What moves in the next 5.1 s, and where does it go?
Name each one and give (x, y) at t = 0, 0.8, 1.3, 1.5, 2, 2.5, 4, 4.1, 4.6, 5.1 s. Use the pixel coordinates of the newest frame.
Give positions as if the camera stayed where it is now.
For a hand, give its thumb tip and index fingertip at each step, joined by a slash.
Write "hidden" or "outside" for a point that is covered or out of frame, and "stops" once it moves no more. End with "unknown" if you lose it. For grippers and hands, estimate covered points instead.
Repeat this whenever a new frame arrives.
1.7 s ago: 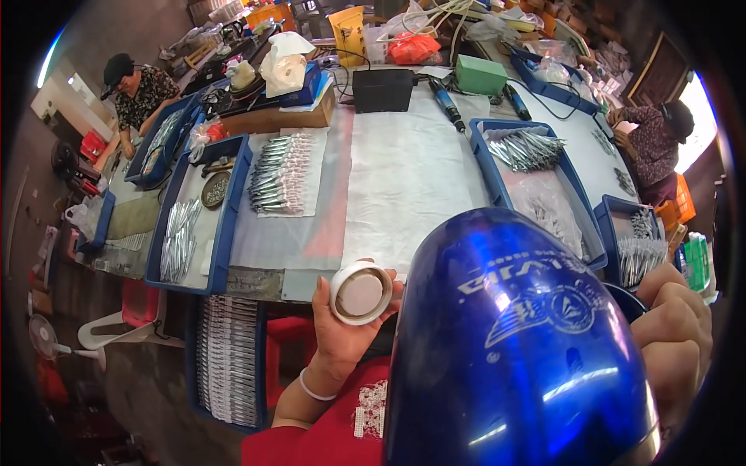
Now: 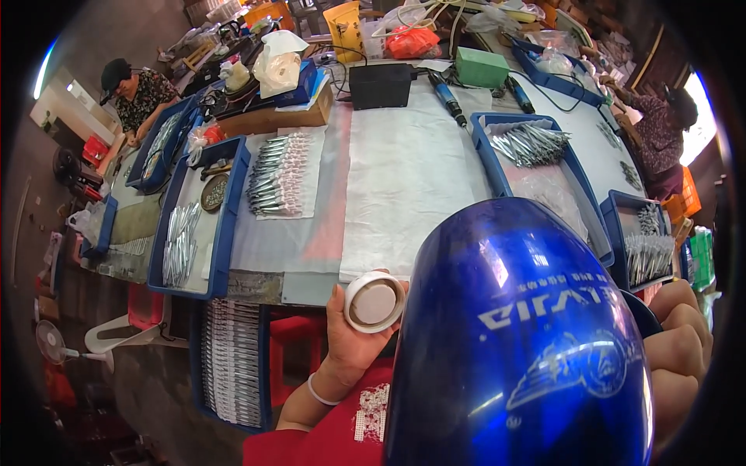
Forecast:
blue metal mug: hidden (522, 327) (537, 312) (506, 305) (525, 309) (525, 313) (522, 303) (527, 302) (531, 288) (490, 316)
round white mug lid: (374, 302) (373, 301) (382, 301) (375, 302) (383, 302) (382, 301) (384, 303) (385, 302) (380, 302) (319, 307)
left hand: (332, 284)/(385, 273) (332, 283)/(384, 274) (341, 281)/(393, 274) (333, 285)/(385, 276) (341, 282)/(393, 274) (344, 281)/(392, 275) (347, 283)/(396, 276) (347, 283)/(398, 277) (338, 281)/(392, 274) (265, 334)/(326, 256)

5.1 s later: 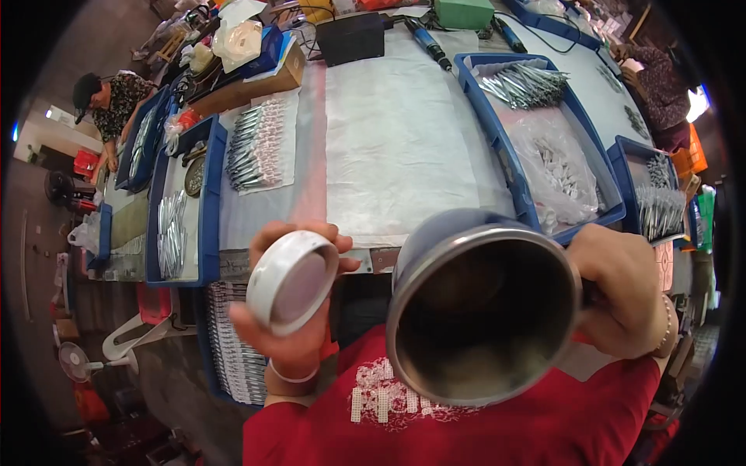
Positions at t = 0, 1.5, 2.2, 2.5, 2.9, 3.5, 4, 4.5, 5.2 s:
blue metal mug: (480, 305) (497, 31) (509, 51) (506, 51) (511, 44) stops
round white mug lid: (293, 282) (499, 13) (514, 36) (513, 37) (510, 29) (510, 29) (510, 29) (525, 39) (512, 27)
small screwdriver: hidden hidden hidden hidden hidden hidden hidden (602, 184) (631, 205)
left hand: (226, 320)/(294, 224) (389, 289)/(376, 267) (393, 243)/(375, 225) (391, 234)/(371, 217) (390, 282)/(374, 261) (390, 318)/(398, 294) (510, 49)/(519, 20) (528, 57)/(526, 29) (432, 294)/(408, 293)
right hand: (547, 323)/(569, 280) (514, 35)/(524, 42) (531, 58)/(533, 55) (530, 60)/(532, 55) (571, 94)/(573, 85) (598, 194)/(598, 192) (597, 203)/(600, 196) (600, 204)/(606, 194) (621, 203)/(626, 191)

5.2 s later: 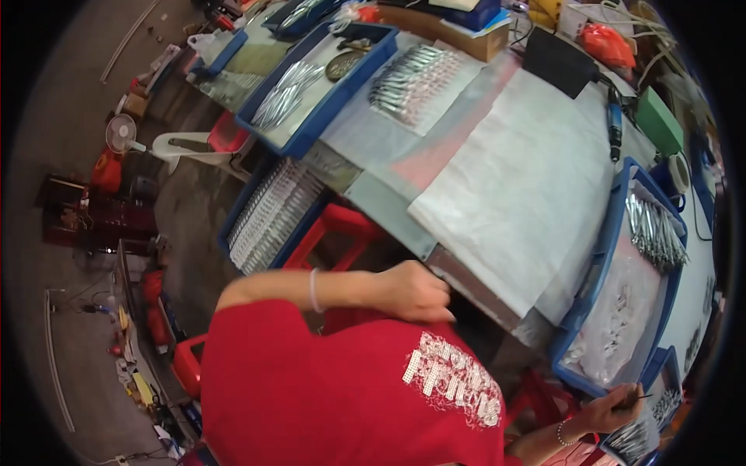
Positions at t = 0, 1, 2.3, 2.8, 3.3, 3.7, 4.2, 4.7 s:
small screwdriver: (629, 400) hidden (459, 312) (407, 290) (409, 279) stops
left hand: (447, 316)/(431, 299) (372, 293)/(383, 294) (398, 263)/(422, 260) (326, 211)/(379, 230) (345, 272)/(369, 265) (301, 248)/(360, 263) (290, 230)/(355, 254) (295, 231)/(362, 249)
right hand: (626, 390)/(637, 386) (488, 383)/(490, 384) (453, 315)/(466, 312) (398, 288)/(404, 280) (398, 279)/(402, 280) stops

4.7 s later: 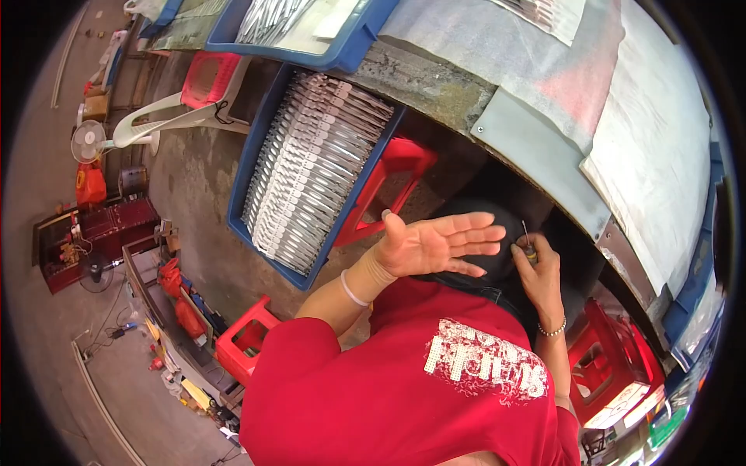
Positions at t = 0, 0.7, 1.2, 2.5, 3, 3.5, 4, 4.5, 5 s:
small screwdriver: (529, 249) (515, 277) (517, 264) (512, 260) (688, 329) hidden (695, 362) (616, 317) (633, 321)
metal drawing compass with white head: hidden hidden hidden (542, 156) (507, 263) (493, 263) (510, 292) (590, 290) (566, 275)
crumpled white tissue: hidden hidden hidden (694, 344) (694, 344) (694, 344) (696, 343) (612, 296) (607, 307)
left hand: (379, 214)/(489, 219) (480, 275)/(497, 243) outside (541, 169)/(557, 127) (501, 276)/(516, 259) (494, 281)/(504, 275) (512, 314)/(526, 305) (594, 313)/(591, 306) (576, 288)/(574, 290)
right hand: (516, 247)/(522, 246) (503, 281)/(509, 270) (506, 270)/(511, 260) (504, 267)/(507, 260) (680, 335)/(687, 332) (694, 350)/(698, 348) (686, 351)/(692, 346) (598, 317)/(602, 306) (624, 312)/(626, 302)

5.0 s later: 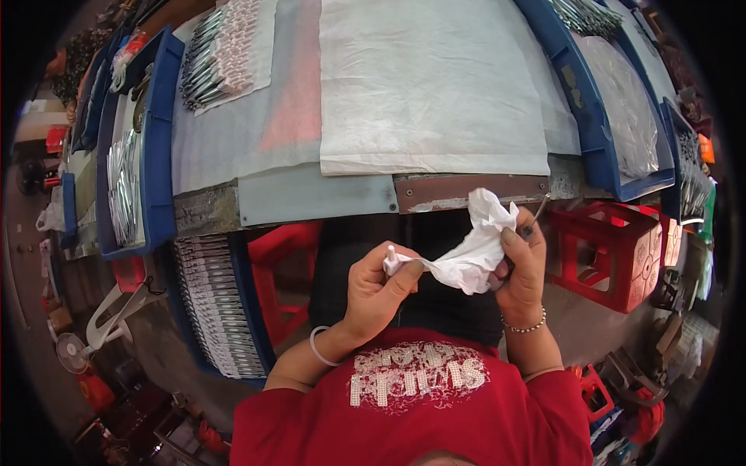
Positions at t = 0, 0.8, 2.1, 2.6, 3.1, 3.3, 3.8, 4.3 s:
small screwdriver: (528, 228) (566, 74) (400, 279) (409, 280) (396, 271) (390, 270) (389, 265) (394, 263)
metal drawing compass with white head: (393, 262) (421, 277) (373, 268) (378, 269) (384, 264) (382, 266) (385, 263) (377, 259)
crumpled white tissue: (476, 247) (533, 115) stops
left hand: (414, 264)/(417, 265) (433, 286)/(436, 250) (375, 275)/(390, 273) (381, 276)/(388, 272) (385, 273)/(379, 274) (386, 275)/(379, 276) (387, 272)/(380, 272) (381, 267)/(382, 272)
right hand: (505, 232)/(506, 220) (563, 81)/(569, 64) (418, 301)/(403, 275) (425, 291)/(413, 273) (410, 287)/(404, 273) (416, 292)/(404, 273) (414, 287)/(399, 265) (418, 289)/(401, 263)

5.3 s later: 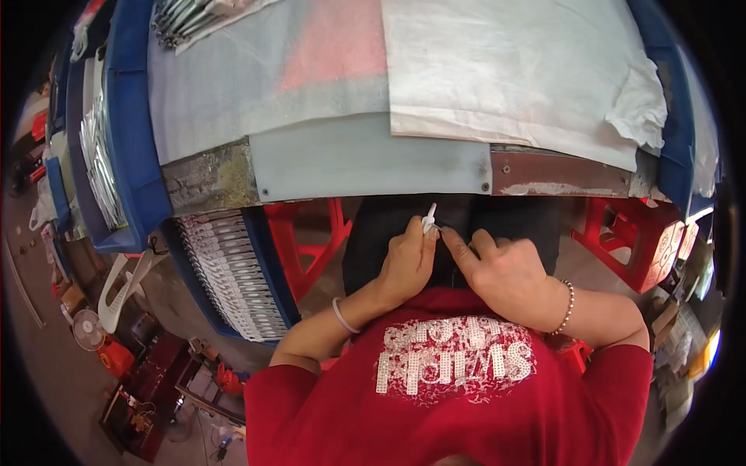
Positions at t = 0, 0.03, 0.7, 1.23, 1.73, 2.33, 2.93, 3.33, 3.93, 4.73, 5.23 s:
small screwdriver: (442, 230) (439, 227) (438, 219) (461, 244) (456, 243) (453, 230) (458, 239) (454, 238) (469, 234) (487, 234) (468, 242)
metal drawing compass with white head: (428, 223) (428, 222) (424, 215) (428, 218) (432, 222) (429, 216) (429, 219) (432, 222) (433, 213) (424, 215) (455, 247)
left hand: (434, 232)/(426, 234) (434, 231)/(425, 233) (429, 221)/(425, 225) (433, 226)/(435, 232) (436, 229)/(430, 232) (433, 225)/(426, 223) (434, 230)/(434, 235) (437, 232)/(430, 231) (435, 222)/(427, 221) (433, 231)/(443, 237) (445, 264)/(447, 253)
right hand: (479, 266)/(455, 232) (477, 264)/(455, 231) (466, 250)/(449, 220) (479, 273)/(472, 247) (474, 258)/(472, 237) (470, 253)/(459, 224) (480, 272)/(469, 243) (473, 259)/(470, 238) (468, 251)/(453, 223) (497, 255)/(493, 228) (434, 282)/(435, 287)

